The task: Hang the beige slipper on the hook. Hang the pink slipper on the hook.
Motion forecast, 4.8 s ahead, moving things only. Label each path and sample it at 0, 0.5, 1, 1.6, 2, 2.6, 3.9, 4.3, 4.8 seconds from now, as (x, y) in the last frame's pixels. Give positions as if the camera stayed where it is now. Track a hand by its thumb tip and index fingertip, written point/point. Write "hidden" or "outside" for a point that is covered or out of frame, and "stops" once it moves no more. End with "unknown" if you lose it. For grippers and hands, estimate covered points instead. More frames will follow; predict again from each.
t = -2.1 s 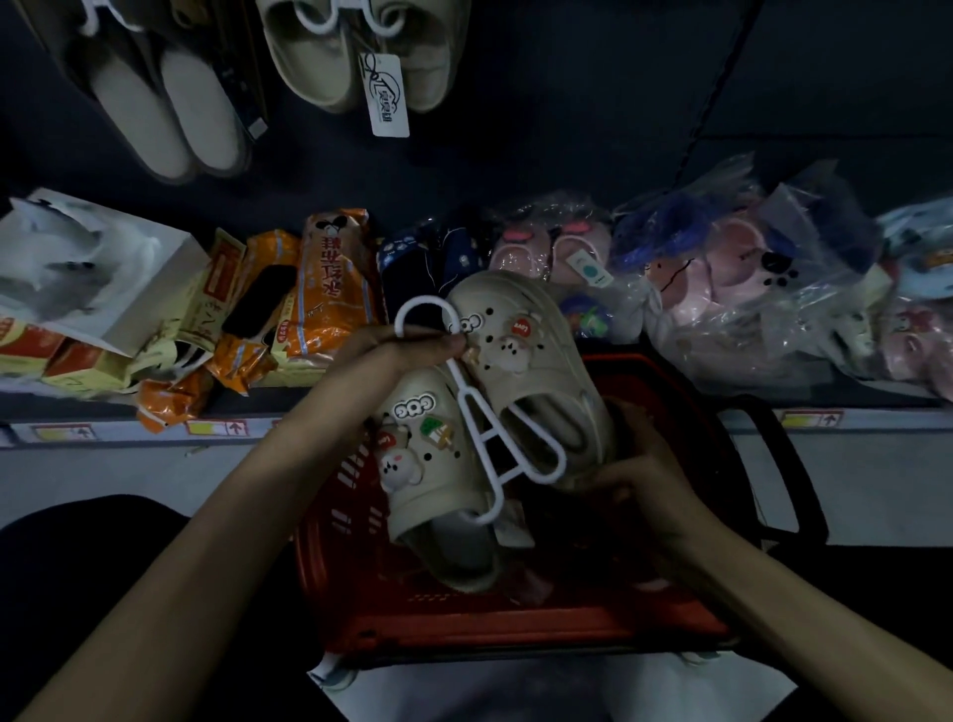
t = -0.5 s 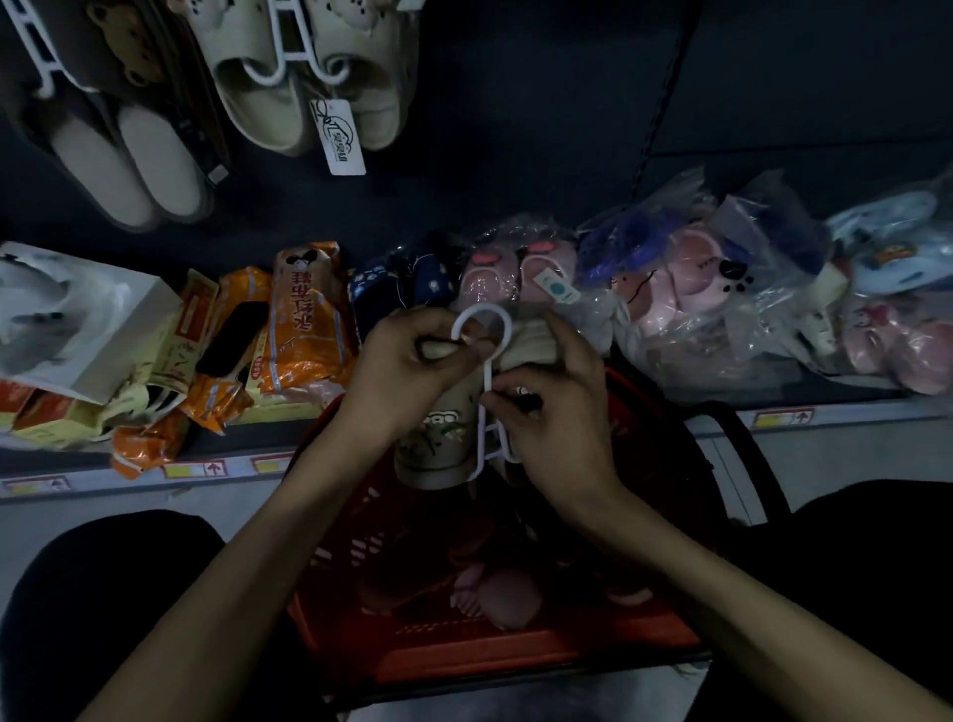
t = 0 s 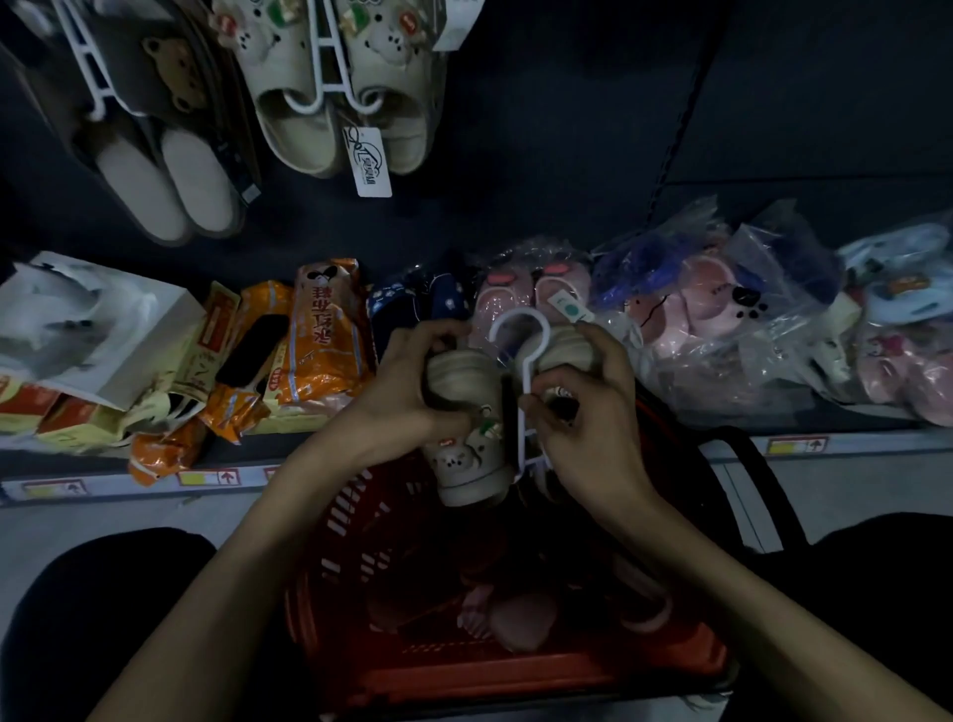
pair of beige clog slippers on a white hanger: (509, 417) (464, 357) (340, 206) (308, 53) (275, 73) (288, 78) (356, 238) stops
pink slipper with cartoon strap: hidden hidden hidden hidden hidden hidden hidden (462, 574) (453, 545)
pink slipper with cartoon strap and tag: hidden hidden hidden hidden hidden hidden (588, 579) (588, 579) (563, 542)
left hand: (477, 423)/(469, 335) (424, 379)/(377, 291) (273, 204)/(216, 170) outside (197, 28)/(169, 14) (214, 33)/(198, 26) (452, 356)/(414, 205) (485, 520)/(470, 410) (496, 564)/(484, 502)
right hand: (524, 399)/(532, 399) (482, 329)/(488, 326) (352, 153)/(357, 157) outside outside (313, 35)/outside (512, 347)/(561, 166) (586, 549)/(593, 433) (600, 564)/(593, 525)

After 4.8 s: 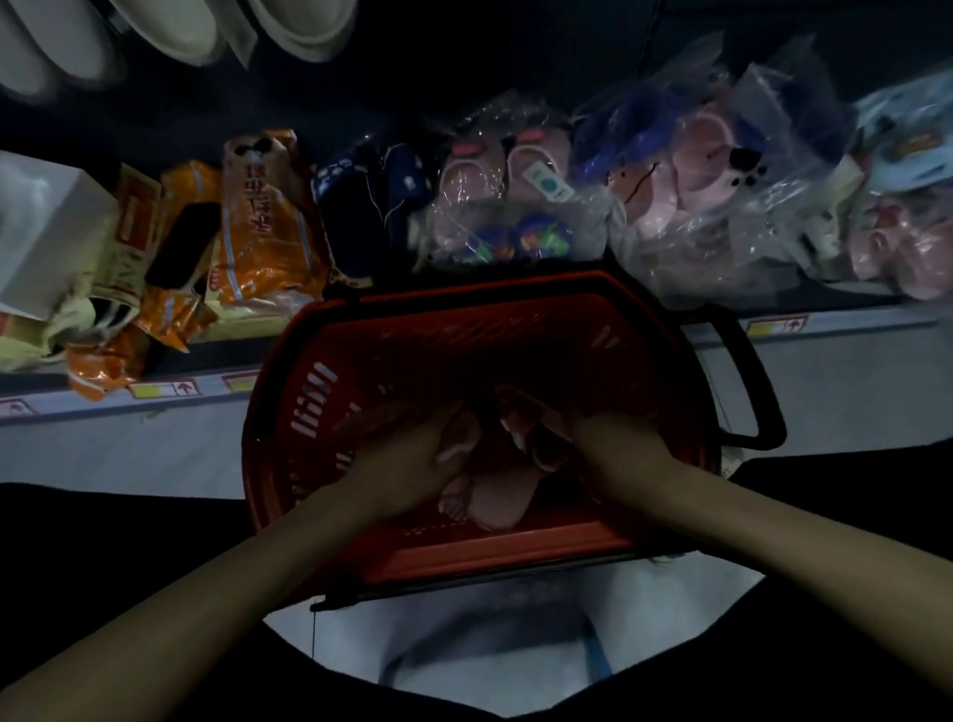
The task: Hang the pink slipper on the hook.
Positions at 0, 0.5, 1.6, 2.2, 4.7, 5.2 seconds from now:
pink slipper with cartoon strap: (424, 439) (414, 455) (368, 268) (421, 240) hidden (401, 306)
pink slipper with cartoon strap and tag: (536, 429) (577, 361) (569, 324) (523, 445) (528, 439) hidden
white plastic slipper hanger: hidden (574, 412) (479, 318) hidden hidden (630, 366)
left hand: (469, 455)/(456, 397) (440, 388)/(444, 371) (421, 276)/(354, 251) (459, 246)/(401, 212) unknown
right hand: (574, 448)/(568, 412) (641, 382)/(629, 337) (631, 378)/(631, 343) (525, 442)/(538, 396) unknown

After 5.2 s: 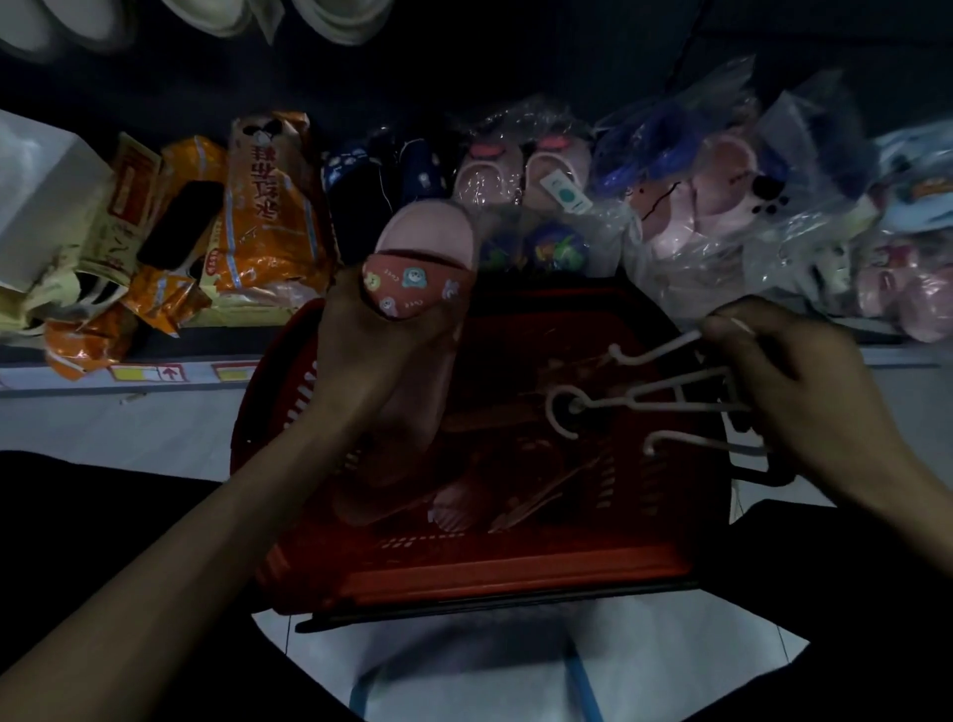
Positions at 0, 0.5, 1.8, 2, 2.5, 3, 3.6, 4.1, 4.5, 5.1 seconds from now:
pink slipper with cartoon strap: (417, 313) (446, 414) (484, 451) (502, 458) (521, 453) (499, 456) (488, 456) (512, 398) (479, 218) (502, 208)
white plastic slipper hanger: (655, 396) (643, 414) (674, 421) (687, 401) (643, 393) (644, 306) (668, 296) (705, 297) (739, 265) (745, 198)
left hand: (464, 300)/(388, 259) (467, 421)/(435, 381) (506, 386)/(514, 389) (534, 401)/(526, 399) (551, 408)/(557, 409) (507, 351)/(517, 347) (511, 413)/(528, 391) (498, 435)/(493, 352) (466, 263)/(430, 186) (511, 243)/(469, 129)
right hand: (715, 319)/(712, 354) (713, 343)/(697, 371) (712, 339)/(711, 373) (765, 332)/(750, 367) (743, 361)/(712, 373) (668, 353)/(682, 370) (642, 306)/(627, 304) (679, 299)/(662, 310) (729, 263)/(692, 279) (731, 206)/(691, 208)

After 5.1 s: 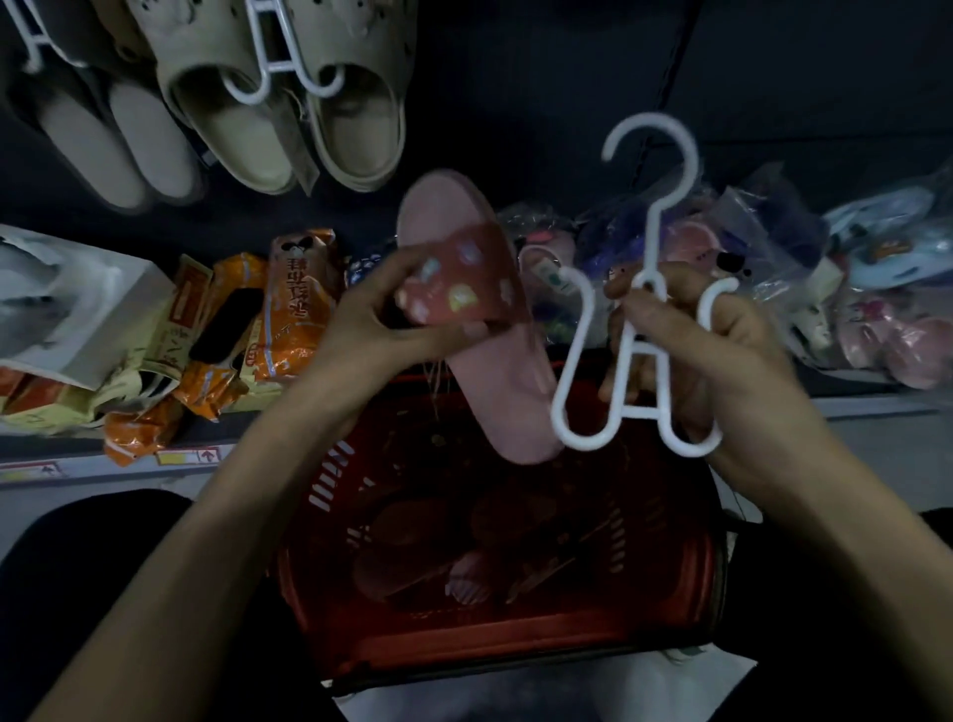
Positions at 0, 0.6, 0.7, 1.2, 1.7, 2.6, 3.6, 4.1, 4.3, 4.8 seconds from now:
pink slipper with cartoon strap: (476, 313) (510, 361) (511, 374) (521, 399) (503, 387) (427, 406) hidden hidden hidden (305, 505)
pink slipper with cartoon strap and tag: hidden hidden hidden hidden hidden hidden hidden (419, 468) (424, 470) (439, 475)
white plastic slipper hanger: (648, 298) (573, 350) (579, 335) (589, 332) (563, 315) (441, 304) hidden hidden hidden (293, 395)
left hand: (488, 335)/(454, 253) (522, 378)/(483, 306) (519, 391)/(488, 313) (523, 428)/(479, 353) (501, 342)/(459, 273) (424, 293)/(432, 299) unknown
right hand: (635, 305)/(615, 305) (563, 369)/(568, 365) (574, 352)/(576, 348) (582, 342)/(585, 342) (557, 333)/(560, 329) (541, 320)/(545, 317) unknown

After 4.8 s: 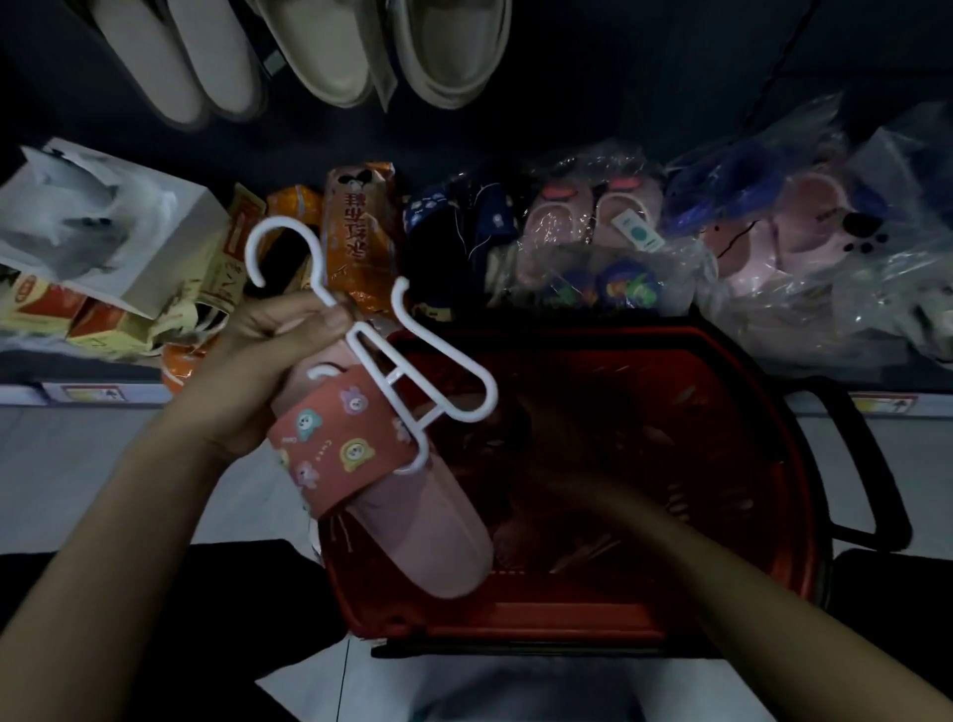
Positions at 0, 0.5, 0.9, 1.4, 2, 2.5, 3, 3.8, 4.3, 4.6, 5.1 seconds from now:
pink slipper with cartoon strap: (380, 469) (445, 459) (509, 451) (494, 430) (474, 404) (521, 452) (530, 382) (731, 205) (819, 12) outside outside
pink slipper with cartoon strap and tag: (499, 439) (580, 297) (661, 301) (669, 391) (740, 328) (657, 329) (681, 347) (867, 204) (927, 22) outside outside
white plastic slipper hanger: (368, 342) (480, 341) (549, 327) (517, 299) (476, 261) (585, 344) (610, 294) (897, 78) outside outside outside
left hand: (344, 326)/(360, 339) (465, 322)/(476, 320) (536, 308)/(551, 312) unknown
right hand: (485, 439)/(494, 406) (590, 302)/(586, 286) (670, 243)/(646, 260) (659, 425)/(658, 341) (739, 346)/(734, 291) (666, 360)/(660, 296) (725, 394)/(709, 295) (868, 136)/(866, 134) outside outside outside

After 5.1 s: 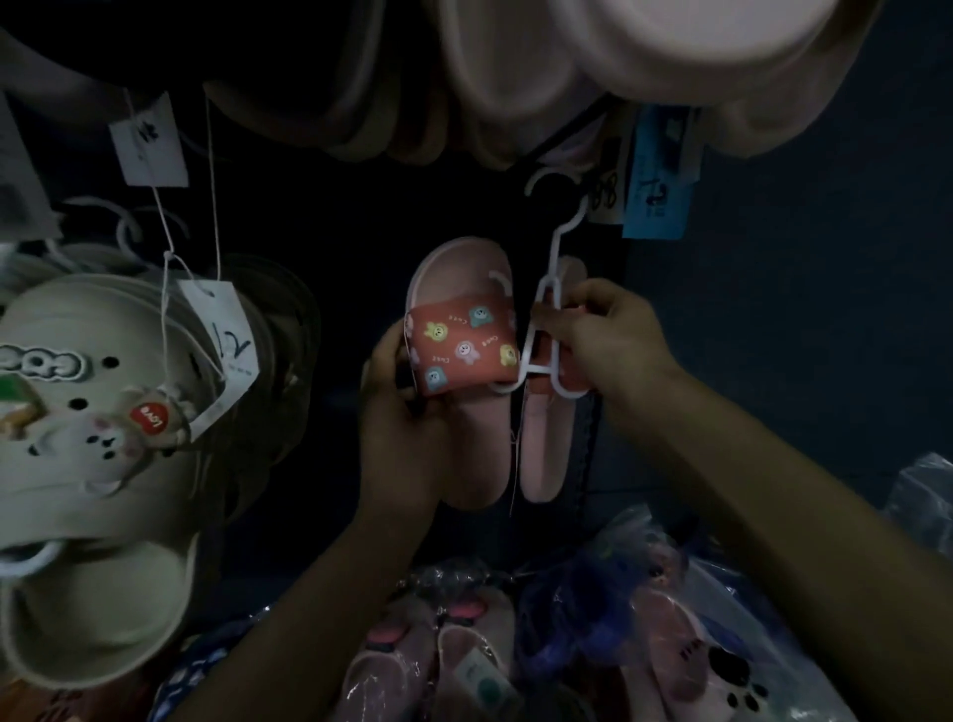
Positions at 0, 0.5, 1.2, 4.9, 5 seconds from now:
pink slipper with cartoon strap: (462, 369) (422, 395) (423, 395) hidden hidden
pink slipper with cartoon strap and tag: (554, 380) (512, 400) (510, 397) hidden hidden
white plastic slipper hanger: (549, 290) (492, 323) (486, 325) hidden hidden
left hand: (447, 386)/(416, 323) (405, 412)/(398, 362) (439, 425)/(354, 375) outside outside
right hand: (536, 313)/(543, 314) (478, 335)/(496, 325) (497, 386)/(506, 352) outside outside

